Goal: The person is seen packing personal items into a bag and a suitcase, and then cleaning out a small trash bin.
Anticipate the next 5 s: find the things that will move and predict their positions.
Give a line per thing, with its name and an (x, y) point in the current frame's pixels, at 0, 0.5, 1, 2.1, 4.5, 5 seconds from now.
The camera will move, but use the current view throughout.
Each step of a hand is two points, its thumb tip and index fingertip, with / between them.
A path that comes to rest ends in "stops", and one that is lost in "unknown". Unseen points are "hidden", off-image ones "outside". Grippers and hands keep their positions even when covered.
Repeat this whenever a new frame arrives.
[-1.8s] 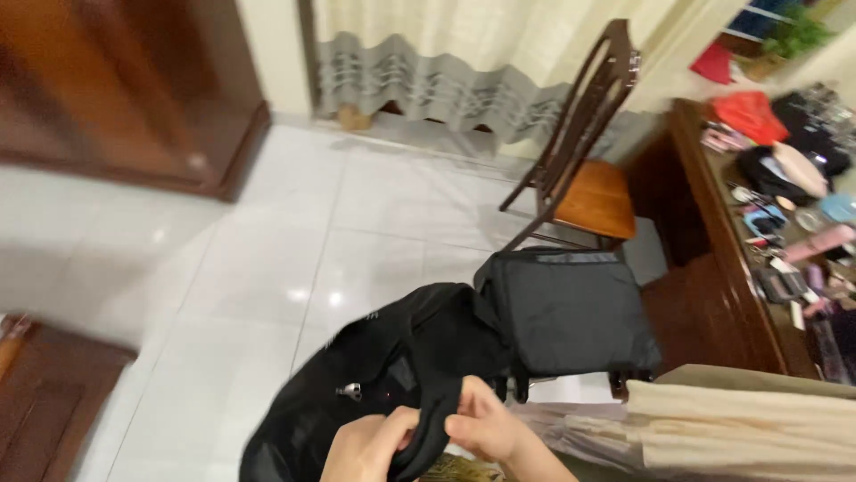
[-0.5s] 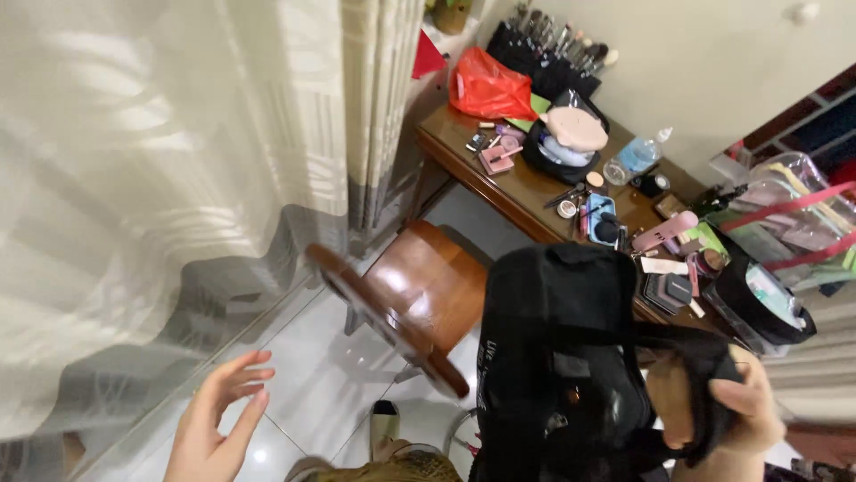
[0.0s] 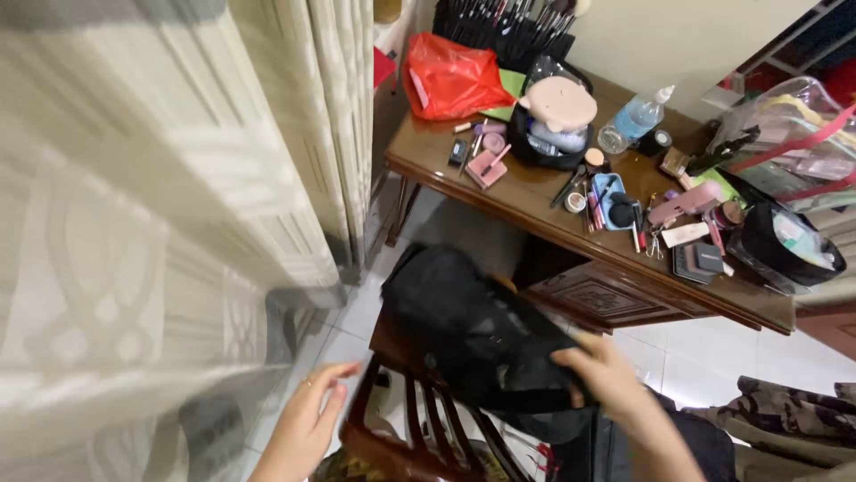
black duffel bag: (481, 341) (444, 330) (463, 315) stops
flat black divider panel: (669, 445) (669, 445) (669, 445) outside hidden hidden
black quilted makeup suitcase: (649, 449) (649, 449) (649, 449) (649, 449) outside outside
left hand: (341, 385)/(351, 367) (380, 337)/(386, 333) (440, 351)/(445, 347) outside outside/(570, 476) outside
right hand: (558, 356)/(549, 351) (466, 339)/(472, 347) (565, 466)/(566, 455) outside unknown

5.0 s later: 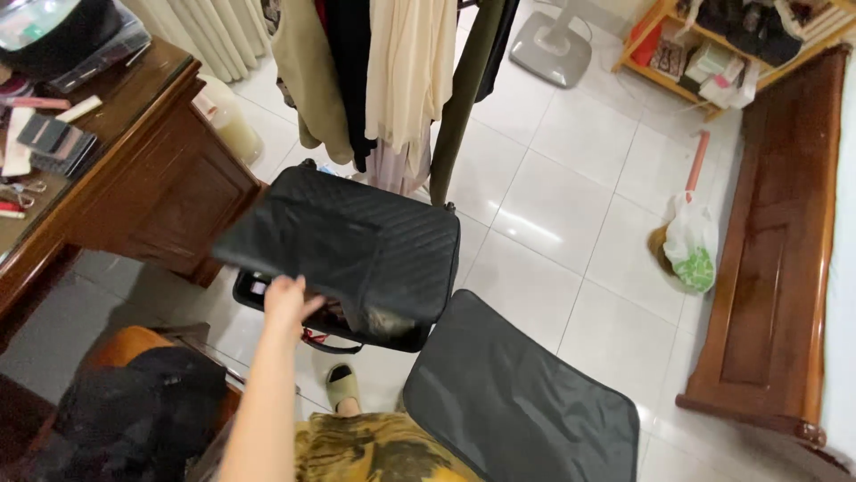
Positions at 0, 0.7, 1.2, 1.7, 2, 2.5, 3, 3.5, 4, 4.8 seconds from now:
flat black divider panel: hidden (401, 326) (353, 261) (327, 289) (326, 281) (345, 258) (300, 246) (300, 246) (342, 263) (354, 269)
black quilted makeup suitcase: (348, 261) (345, 219) (332, 178) (321, 173) (325, 176) (325, 180) (310, 201) (334, 235) (328, 221) (314, 203)
left hand: (303, 277)/(306, 282) (313, 174)/(313, 141) (325, 123)/(325, 111) (314, 145)/(312, 136) (318, 141)/(315, 132) (318, 125)/(298, 91) (292, 145)/(280, 98) (216, 181)/(228, 157) (275, 261)/(275, 238) (290, 296)/(303, 279)

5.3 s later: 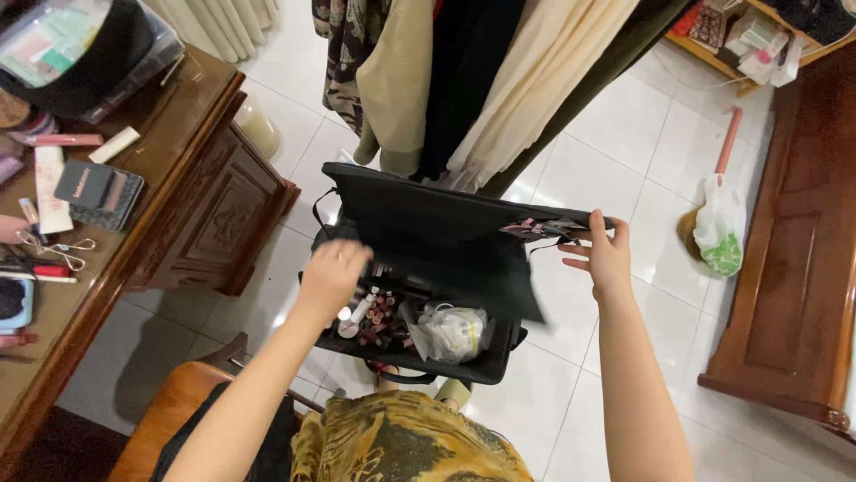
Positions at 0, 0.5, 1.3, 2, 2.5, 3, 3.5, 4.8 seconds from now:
flat black divider panel: (435, 268) (469, 202) hidden hidden hidden hidden hidden hidden
black quilted makeup suitcase: (421, 301) (435, 280) (435, 295) (492, 311) hidden hidden hidden hidden
white plastic bag with green print: (720, 228) (720, 228) (720, 228) (720, 228) (720, 228) (720, 228) (719, 221) (614, 127)
left hand: (356, 267)/(365, 253) (394, 167)/(400, 156) (354, 366)/(353, 360) (592, 362)/(576, 342) (666, 228)/(654, 217) (833, 138)/(818, 132) (800, 133)/(790, 132) (696, 92)/(690, 88)
right hand: (598, 209)/(599, 217) (593, 227)/(629, 207) (500, 395)/(500, 377) (695, 400)/(693, 386) (794, 305)/(798, 295) (853, 246)/(853, 247) (771, 210)/(764, 213) (693, 145)/(687, 141)

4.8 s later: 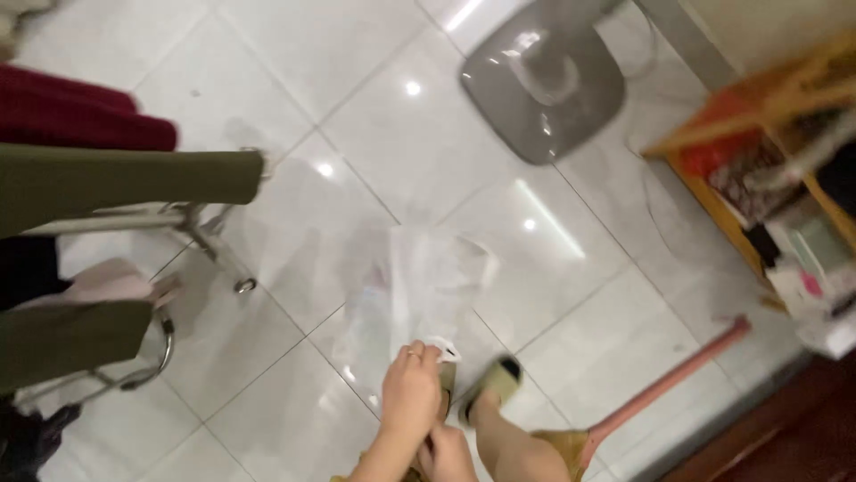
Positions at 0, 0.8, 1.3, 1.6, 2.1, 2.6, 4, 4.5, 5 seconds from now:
white plastic bag with green print: (415, 301) (322, 138) (271, 3) outside outside (72, 13) (83, 99) (101, 91) (147, 128)
left hand: (431, 374)/(433, 358) (241, 105)/(248, 115) outside outside outside outside outside/(4, 70) (20, 59)/(34, 70) (71, 105)/(79, 111)
right hand: (418, 439)/(419, 424) (386, 102)/(412, 84) outside outside outside outside outside outside (129, 167)/(115, 187)

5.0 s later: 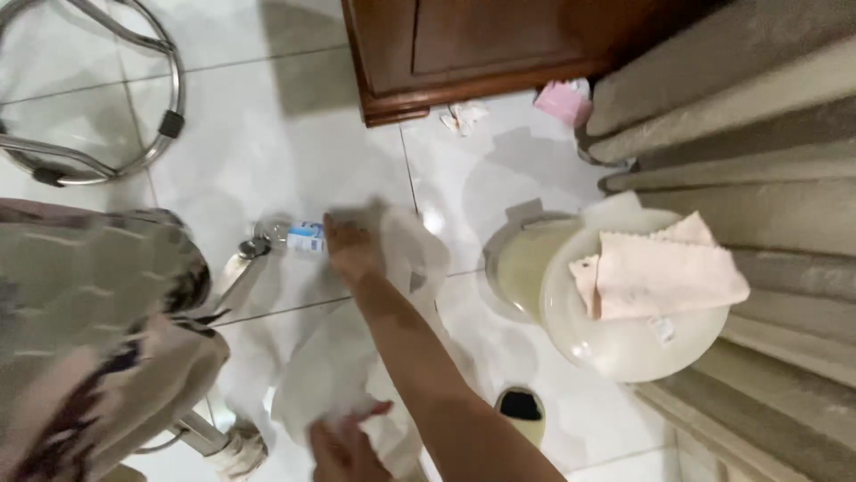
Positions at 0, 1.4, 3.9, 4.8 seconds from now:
white plastic bag with green print: (350, 361) (430, 365) (407, 278) (451, 418)
pale pink cloth: (662, 274) (662, 274) (662, 274) (667, 258)
pink wrapper: (564, 102) (564, 102) (497, 150) hidden
left hand: (340, 414)/(336, 403) outside (442, 397)/(413, 382) outside
right hand: (348, 256)/(332, 217) (591, 271)/(565, 261) (510, 147)/(497, 129) (623, 335)/(620, 294)

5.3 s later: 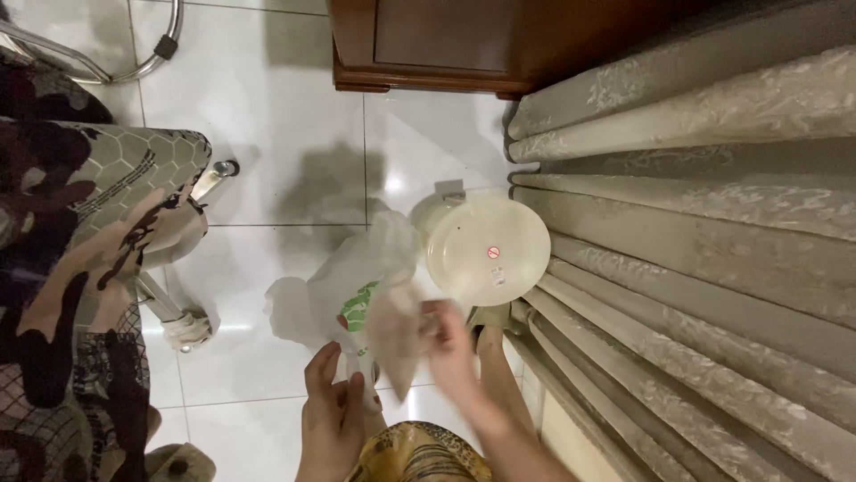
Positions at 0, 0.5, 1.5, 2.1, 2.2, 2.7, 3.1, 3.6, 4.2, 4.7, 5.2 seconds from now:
white plastic bag with green print: (350, 297) (345, 333) (343, 300) (334, 330) (318, 340) (321, 340) (356, 320) (381, 292) (390, 296) (389, 297) (383, 309)
wad of used tissues and wrappers: hidden hidden (488, 250) (488, 250) (488, 250) (488, 250) (482, 251) (489, 250) (487, 249) (522, 252) (534, 279)
left hand: (357, 383)/(331, 348) (300, 400)/(271, 362) (317, 390)/(277, 369) (292, 420)/(247, 403) (285, 430)/(243, 409) (311, 424)/(271, 402) (346, 404)/(306, 384) (373, 375)/(334, 352) (408, 355)/(371, 335) (425, 349)/(393, 326) (405, 368)/(373, 345)
right hand: (423, 325)/(415, 312) (421, 317)/(411, 318) (554, 203)/(541, 187) (549, 200)/(532, 208) (549, 192)/(535, 202) (507, 263)/(509, 245) (471, 283)/(487, 226) (465, 270)/(485, 231) (501, 263)/(500, 223) (533, 277)/(527, 223) (563, 273)/(548, 249)

